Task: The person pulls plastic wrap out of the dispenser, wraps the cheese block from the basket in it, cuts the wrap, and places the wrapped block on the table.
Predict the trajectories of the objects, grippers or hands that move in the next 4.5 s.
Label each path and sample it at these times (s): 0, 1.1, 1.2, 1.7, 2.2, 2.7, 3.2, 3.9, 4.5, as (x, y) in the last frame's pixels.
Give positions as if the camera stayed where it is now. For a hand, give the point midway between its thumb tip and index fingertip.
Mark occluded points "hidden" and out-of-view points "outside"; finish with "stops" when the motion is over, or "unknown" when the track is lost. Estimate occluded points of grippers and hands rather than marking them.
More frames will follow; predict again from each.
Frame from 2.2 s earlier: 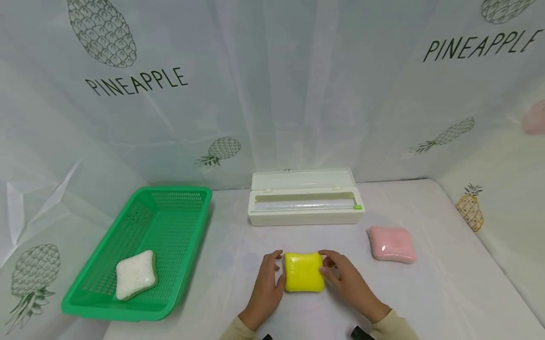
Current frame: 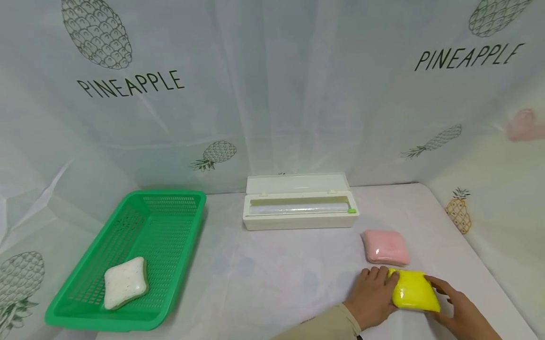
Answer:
left hand: (404, 297) (276, 224) (269, 220) (265, 216) (267, 217) (267, 212) (265, 211) (263, 208) (256, 207)
right hand: (433, 303) (360, 244) (353, 237) (335, 219) (332, 217) (333, 213) (334, 209) (335, 207) (338, 205)

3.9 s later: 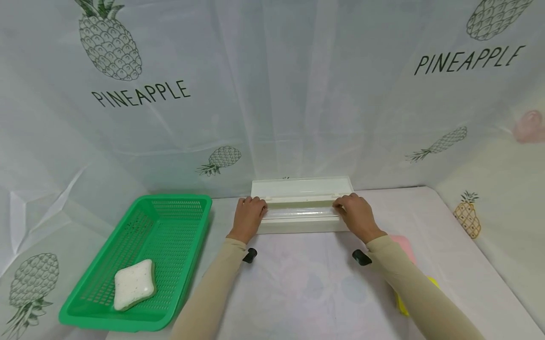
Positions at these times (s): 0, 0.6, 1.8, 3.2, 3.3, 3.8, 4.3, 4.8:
clear plastic wrap sheet: (301, 209) (298, 209) (299, 209) (301, 205) (301, 205) (302, 202) (303, 198) (304, 193)
left hand: (267, 212) (260, 211) (255, 208) (248, 204) (248, 204) (245, 198) (243, 189) (240, 177)
right hand: (338, 211) (341, 209) (349, 211) (360, 202) (361, 201) (366, 196) (370, 187) (373, 174)

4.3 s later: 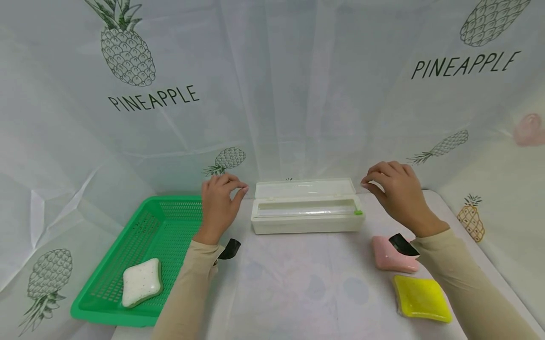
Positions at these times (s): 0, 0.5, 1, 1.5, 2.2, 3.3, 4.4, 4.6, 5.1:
clear plastic wrap sheet: (305, 197) (305, 192) (305, 186) (306, 180) (304, 173) (303, 170) (305, 263) (305, 275) (307, 276)
left hand: (247, 188) (244, 177) (241, 167) (239, 157) (234, 142) (230, 136) (243, 318) (245, 336) outside
right hand: (370, 187) (372, 174) (375, 162) (375, 150) (373, 134) (375, 127) (372, 318) outside outside

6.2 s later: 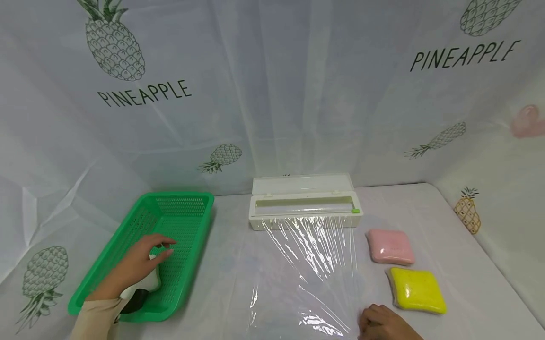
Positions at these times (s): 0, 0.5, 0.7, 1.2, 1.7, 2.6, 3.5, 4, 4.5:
white and tan cheese block: (141, 279) (141, 279) (142, 277) (144, 275) (144, 273) (143, 262) (213, 234) (272, 261) (300, 279)
left hand: (172, 252) (156, 263) (154, 268) (153, 273) (151, 269) (146, 257) (215, 231) (276, 261) (305, 281)

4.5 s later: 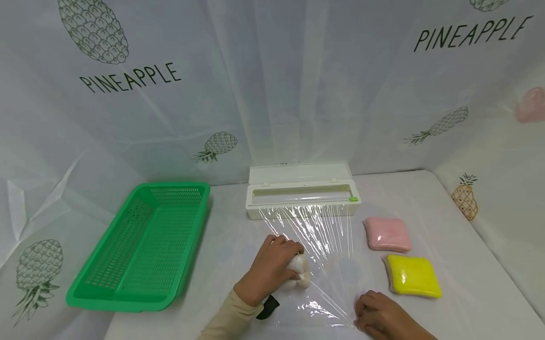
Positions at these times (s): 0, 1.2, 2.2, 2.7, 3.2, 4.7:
white and tan cheese block: (297, 270) (310, 285) (304, 273) (304, 273) (304, 273) (305, 267)
clear plastic wrap sheet: (304, 263) (304, 262) (305, 264) (305, 262) (306, 253) (305, 248)
left hand: (303, 271) (318, 286) (269, 318) (259, 313) unknown
right hand: (360, 334) (359, 333) (358, 333) (362, 327) (361, 290) (314, 284)

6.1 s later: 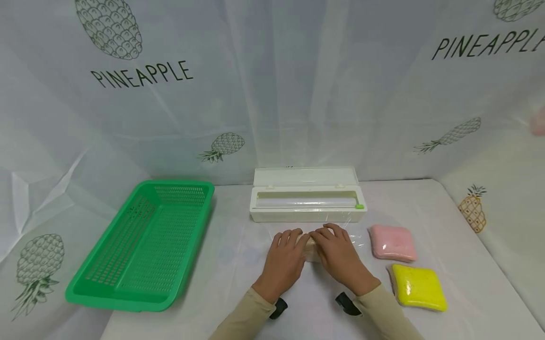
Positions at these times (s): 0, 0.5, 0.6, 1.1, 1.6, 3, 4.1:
white and tan cheese block: (311, 247) (307, 238) (307, 237) (307, 234) (307, 233) (308, 228) (308, 228)
left hand: (308, 251) (307, 240) (308, 240) (305, 236) (306, 236) (353, 207) (363, 206)
right hand: (316, 243) (314, 234) (314, 234) (313, 237) (313, 235) (362, 208) (358, 207)

